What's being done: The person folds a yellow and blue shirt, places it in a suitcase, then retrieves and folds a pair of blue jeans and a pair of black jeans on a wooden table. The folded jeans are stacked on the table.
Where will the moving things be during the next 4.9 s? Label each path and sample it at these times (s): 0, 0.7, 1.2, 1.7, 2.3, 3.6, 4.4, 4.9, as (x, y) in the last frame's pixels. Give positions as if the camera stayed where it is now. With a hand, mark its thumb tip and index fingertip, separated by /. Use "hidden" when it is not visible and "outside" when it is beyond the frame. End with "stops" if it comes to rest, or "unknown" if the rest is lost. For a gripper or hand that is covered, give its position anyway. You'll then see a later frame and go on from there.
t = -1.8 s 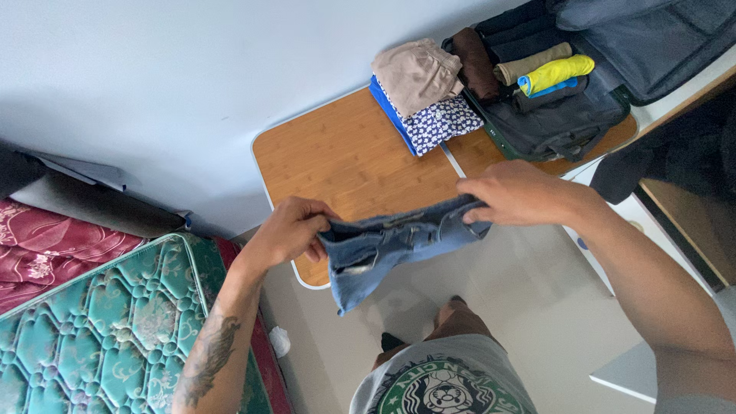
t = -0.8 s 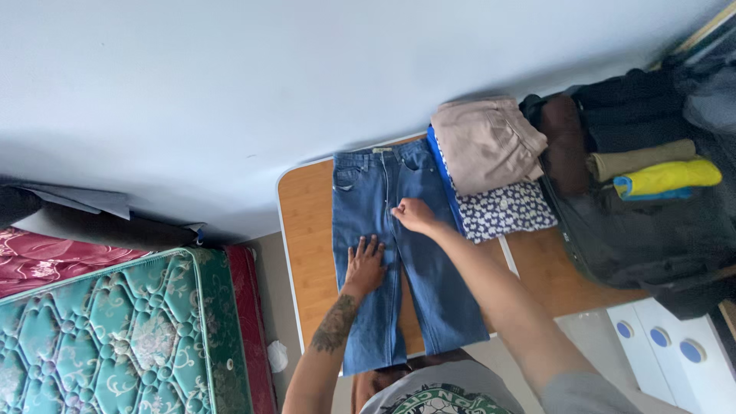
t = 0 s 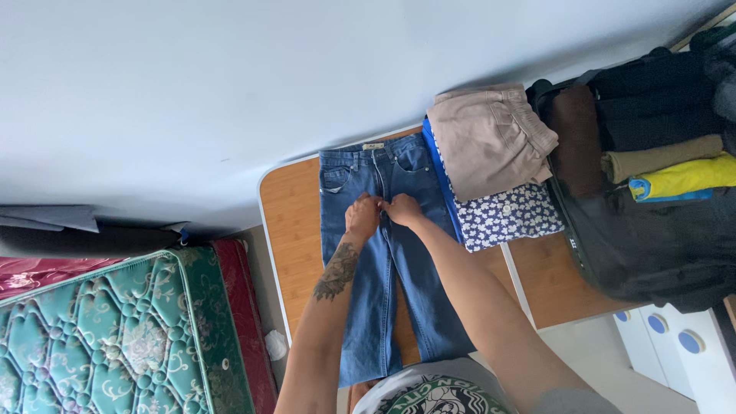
blue jeans: (389, 247) (385, 248) (388, 249) (387, 247) (390, 249) (376, 285) stops
left hand: (377, 206)/(381, 202) (377, 209)/(377, 204) (375, 204)/(378, 197) (369, 166)/(371, 164) (380, 216)/(375, 192) (375, 297)/(362, 262) (365, 220)/(356, 210) (366, 216)/(361, 219)
right hand: (380, 204)/(394, 210) (386, 206)/(390, 211) (387, 210)/(393, 215) (389, 211)/(393, 214) (390, 214)/(396, 215) (359, 212)/(375, 195) (372, 222)/(375, 221) (370, 226)/(373, 225)

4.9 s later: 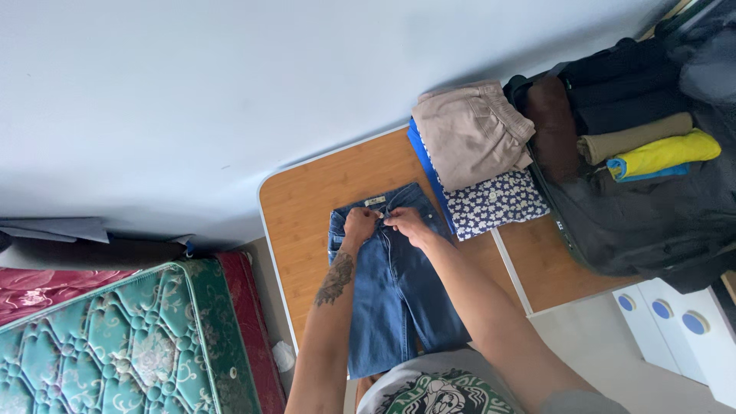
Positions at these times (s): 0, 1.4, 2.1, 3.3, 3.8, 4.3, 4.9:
blue jeans: (393, 278) (393, 284) (394, 285) (397, 284) (397, 283) (395, 282) (388, 292)
left hand: (379, 213)/(374, 216) (379, 228)/(375, 226) (376, 226)/(375, 219) (375, 222)/(374, 219) (376, 226)/(370, 221) (374, 228)/(369, 222) (328, 250)/(299, 231)
right hand: (384, 222)/(386, 221) (384, 221)/(385, 223) (382, 223)/(383, 224) (381, 226)/(382, 224) (380, 226)/(382, 225) (380, 229)/(382, 228) (391, 215)/(409, 189)

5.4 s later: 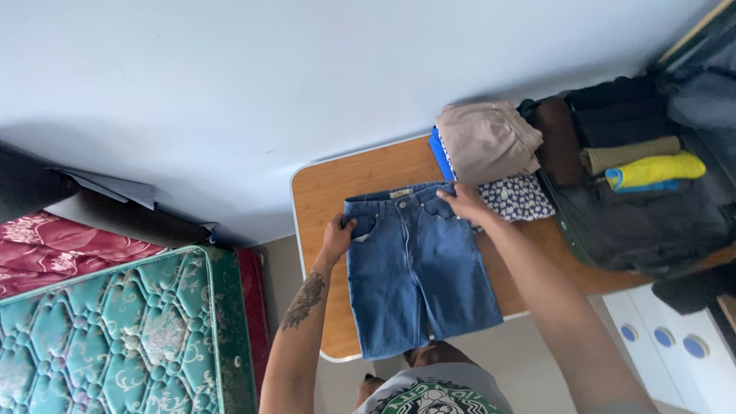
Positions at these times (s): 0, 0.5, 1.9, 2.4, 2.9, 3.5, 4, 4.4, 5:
blue jeans: (414, 270) (425, 268) (485, 328) (525, 224) (528, 251) (415, 255) (420, 254) (431, 254) (432, 253)
left hand: (355, 220)/(349, 222) (358, 214)/(360, 197) (428, 311)/(425, 281) (456, 356)/(453, 308) (356, 300)/(348, 289) (357, 279)/(356, 248) (356, 276)/(350, 251) (326, 240)/(311, 227) (305, 222)/(302, 231)
right hand: (438, 193)/(449, 192) (495, 189)/(491, 183) (565, 287)/(546, 227) unknown

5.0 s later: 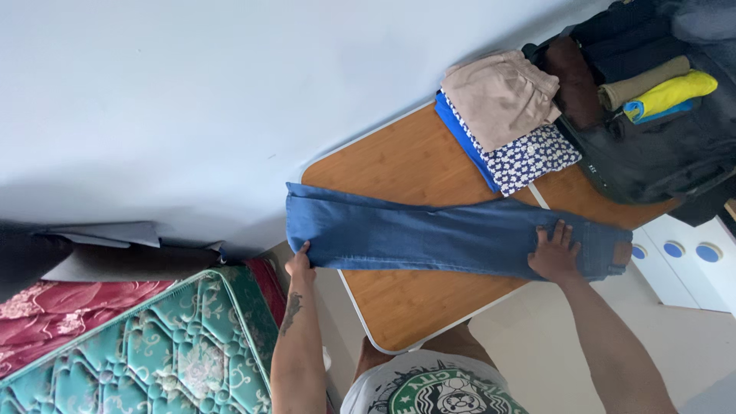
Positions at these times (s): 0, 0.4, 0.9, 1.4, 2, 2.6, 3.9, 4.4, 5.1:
blue jeans: (443, 237) (427, 234) (410, 228) (424, 242) (419, 246) (432, 239) (438, 235) (425, 232) (422, 225)
left hand: (308, 239)/(305, 248) (282, 242)/(276, 248) (260, 211)/(253, 218) (342, 239)/(331, 217) (380, 218)/(379, 215) (415, 253)/(406, 223) (430, 229)/(432, 203) (458, 223)/(459, 212) (459, 201)/(462, 192)
right hand: (530, 252)/(541, 222) (457, 234)/(458, 209) (432, 236)/(432, 212) (428, 235)/(424, 211) (426, 225)/(421, 214) (472, 217)/(474, 199) (468, 238)/(472, 217) (471, 240)/(477, 214) (469, 206)/(483, 184)

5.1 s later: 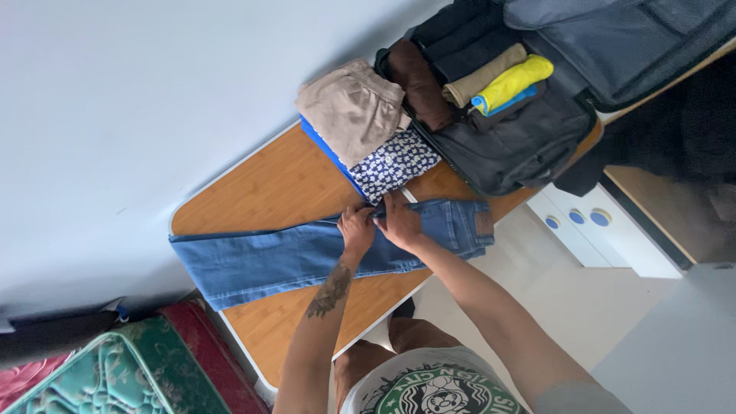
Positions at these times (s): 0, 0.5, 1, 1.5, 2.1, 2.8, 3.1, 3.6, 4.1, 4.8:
blue jeans: (333, 250) (331, 242) (335, 249) (345, 258) (292, 262) (311, 252) (319, 256) (332, 245) (354, 243) (356, 253)
left hand: (369, 217)/(371, 208) (374, 239)/(365, 213) (283, 264)/(256, 253) (210, 295)/(232, 295) (167, 257)/(170, 250) (308, 297)/(293, 262) (301, 305)/(288, 271) (266, 295)/(258, 265) (282, 288)/(288, 263) (323, 282)/(304, 254)
right hand: (378, 222)/(389, 197) (382, 229)/(380, 206) (375, 251)/(381, 219) (373, 259)/(393, 225) (317, 268)/(336, 231) (341, 263)/(340, 239) (350, 224)/(354, 231) (373, 229)/(379, 224) (421, 228)/(430, 223) (383, 259)/(386, 227)

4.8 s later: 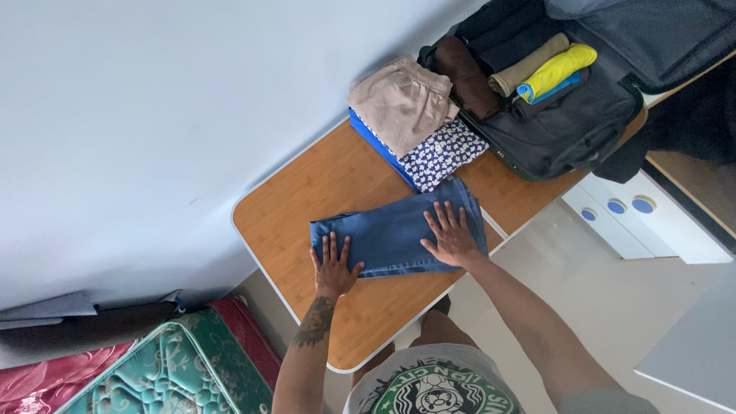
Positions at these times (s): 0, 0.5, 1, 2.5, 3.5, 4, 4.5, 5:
blue jeans: (397, 236) (393, 234) (390, 236) (387, 236) (360, 234) (372, 241) stops
left hand: (365, 262)/(347, 236) (372, 244)/(362, 212) (360, 259)/(345, 231) (332, 253)/(296, 244) (362, 224)/(351, 211) (378, 241)/(369, 222) (377, 259)/(354, 223) (377, 260)/(353, 224)
right hand: (423, 242)/(426, 212) (419, 222)/(423, 193) (419, 219)/(425, 191) (402, 256)/(389, 226) (385, 227)/(392, 205) (407, 211)/(412, 201) (384, 246)/(393, 211) (387, 266)/(385, 231)

